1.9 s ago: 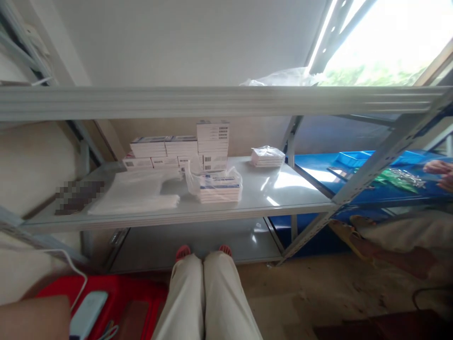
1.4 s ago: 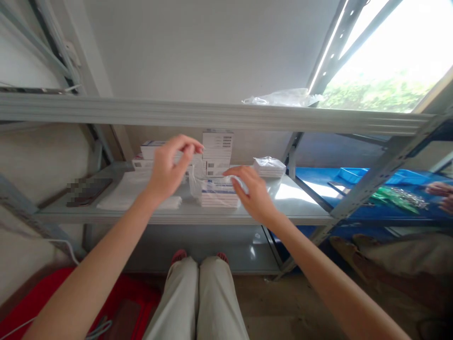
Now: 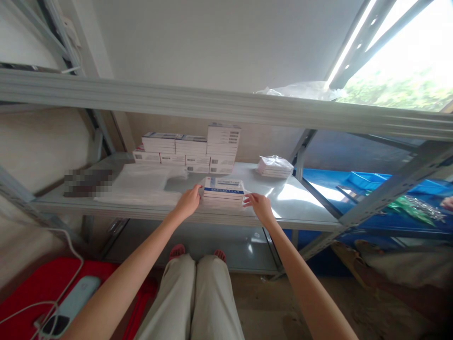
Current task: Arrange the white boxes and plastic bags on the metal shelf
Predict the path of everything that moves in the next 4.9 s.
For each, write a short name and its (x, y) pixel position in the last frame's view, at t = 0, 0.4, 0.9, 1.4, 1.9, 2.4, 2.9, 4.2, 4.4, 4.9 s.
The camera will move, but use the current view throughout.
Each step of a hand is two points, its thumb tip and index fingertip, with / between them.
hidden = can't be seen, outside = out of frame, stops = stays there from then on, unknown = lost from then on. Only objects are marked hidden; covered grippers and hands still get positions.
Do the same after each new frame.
stack of white and blue boxes: (224, 192) (224, 192) (224, 192) (224, 192) (224, 192) (225, 190) (231, 178) (210, 161) (200, 161) (176, 157)
left hand: (197, 194)/(202, 188) (201, 185)/(205, 181) (200, 204)/(205, 196) (203, 207)/(208, 201) (201, 212)/(204, 205) (217, 202)/(225, 179) (219, 193)/(228, 164) (197, 176)/(211, 141) (187, 177)/(192, 133) (161, 169)/(163, 154)
right hand: (249, 195)/(243, 198) (243, 185)/(237, 184) (242, 205)/(235, 196) (241, 197)/(241, 182) (233, 203)/(225, 179) (235, 205)/(225, 178) (244, 189)/(230, 165) (223, 178)/(223, 154) (219, 175)/(219, 152) (201, 167)/(198, 152)

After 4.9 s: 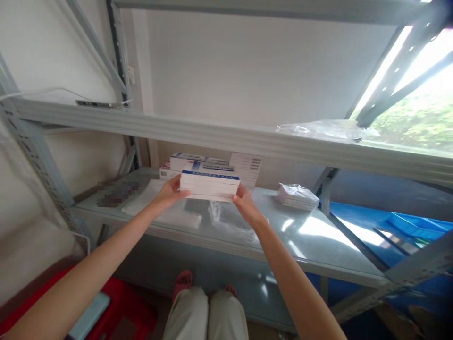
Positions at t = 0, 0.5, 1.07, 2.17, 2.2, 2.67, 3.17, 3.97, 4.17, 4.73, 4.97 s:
stack of white and blue boxes: (210, 183) (204, 163) (202, 158) (218, 156) stops
clear plastic bag: (234, 223) (234, 223) (234, 223) (234, 223) (234, 223) (234, 223) (243, 224) (253, 220) (256, 225) (250, 223) (249, 226)
left hand: (193, 192)/(193, 177) (188, 167)/(189, 158) (197, 157)/(193, 161) (204, 160)/(200, 157) (204, 160)/(200, 158) (204, 161)/(200, 158) (206, 161)/(203, 155) (242, 224)/(239, 215) (250, 230)/(248, 218) (228, 197)/(225, 196) (226, 192)/(224, 192)
right hand: (231, 195)/(226, 178) (222, 169)/(220, 160) (213, 149)/(217, 147) (254, 213)/(252, 215) (256, 214)/(253, 215) (234, 215)/(227, 217) (212, 205)/(216, 197) (258, 211)/(261, 202) (263, 217)/(267, 208) (311, 222)/(305, 209) (320, 221)/(308, 214)

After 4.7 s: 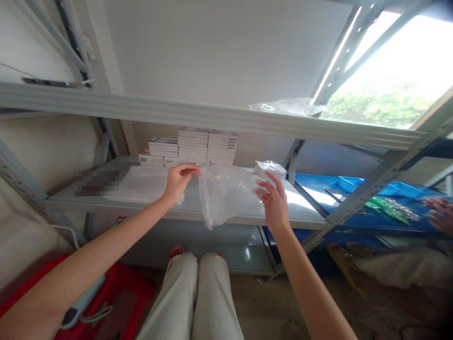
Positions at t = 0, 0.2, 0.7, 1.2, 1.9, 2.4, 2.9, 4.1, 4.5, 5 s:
left hand: (202, 171)/(200, 171) (200, 167)/(200, 167) (197, 166)/(198, 169) (204, 171)/(204, 172) (204, 201)/(200, 192) (208, 191)/(206, 190) (205, 192)/(203, 188) (210, 189)/(209, 189) (199, 189)/(199, 191) (197, 201)/(197, 204)
right hand: (267, 182)/(265, 174) (274, 181)/(268, 178) (272, 185)/(272, 187) (261, 176)/(265, 173) (224, 202)/(223, 197) (228, 205)/(222, 202) (233, 206)/(228, 201) (234, 208)/(228, 205) (244, 203)/(240, 202) (262, 206)/(260, 202)

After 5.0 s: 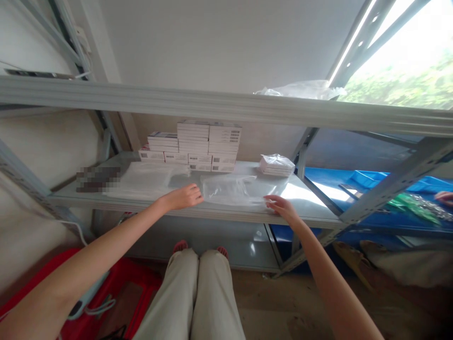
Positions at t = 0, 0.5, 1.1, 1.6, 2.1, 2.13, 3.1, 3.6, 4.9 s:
left hand: (197, 197)/(196, 201) (200, 211)/(198, 214) (200, 185)/(203, 182) (208, 186)/(205, 187) (210, 182)/(209, 183) (210, 182)/(208, 183) (235, 206)/(231, 191) (214, 188)/(215, 181) (227, 208)/(223, 192)
right hand: (267, 203)/(264, 199) (269, 209)/(268, 208) (229, 220)/(222, 209) (217, 215)/(213, 211) (223, 217)/(216, 211) (222, 217)/(216, 211) (256, 205)/(257, 196) (223, 187)/(221, 178) (246, 206)/(246, 195)

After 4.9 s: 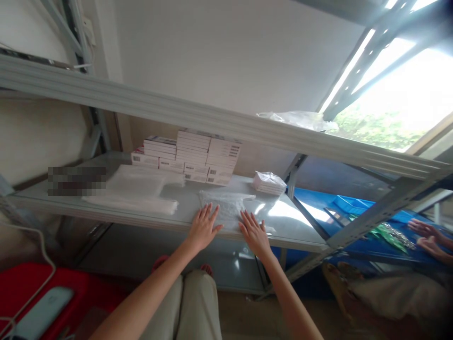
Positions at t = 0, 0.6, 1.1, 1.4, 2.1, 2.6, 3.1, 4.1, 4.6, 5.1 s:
clear plastic bag: (228, 212) (228, 212) (221, 219) (222, 227) (204, 244) (202, 249) (197, 252) (182, 220) (143, 191) (140, 191)
left hand: (221, 225)/(219, 207) (204, 237)/(214, 228) (206, 226)/(205, 238) (200, 225)/(200, 226) (198, 220)/(192, 221) (193, 229)/(191, 231) (186, 243)/(186, 244) (149, 230)/(156, 233) (106, 185)/(98, 182) (97, 194)/(80, 189)
right hand: (241, 224)/(241, 211) (231, 205)/(230, 193) (203, 197)/(203, 196) (206, 197)/(207, 198) (200, 204)/(199, 207) (199, 212)/(198, 215) (195, 217)/(192, 218) (171, 176)/(171, 181) (125, 157)/(130, 160) (120, 161)/(125, 162)

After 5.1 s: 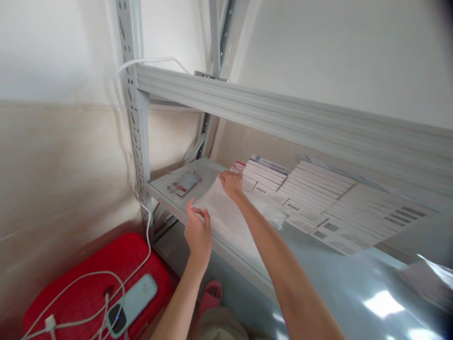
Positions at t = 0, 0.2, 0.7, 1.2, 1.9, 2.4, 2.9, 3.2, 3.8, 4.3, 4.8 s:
clear plastic bag: (234, 217) (232, 217) (243, 219) stops
white boxes wrapped in a plastic bag: (432, 283) (432, 283) (432, 283) (432, 283) (440, 285) (398, 275) (339, 276) (333, 276) (357, 283) (349, 284) (342, 281)
left hand: (204, 211)/(193, 200) (203, 209)/(192, 199) (219, 219)/(213, 214) (384, 319)/(399, 317) outside/(443, 282) (439, 320)/(406, 276) (382, 320)/(355, 277) (379, 291)/(378, 278) (390, 288)/(400, 270) (365, 265)/(381, 248) outside
right hand: (220, 175)/(222, 176) (221, 178)/(221, 176) (233, 181)/(230, 169) (435, 326)/(432, 305) outside outside outside/(437, 336) (405, 308)/(390, 290) outside outside outside

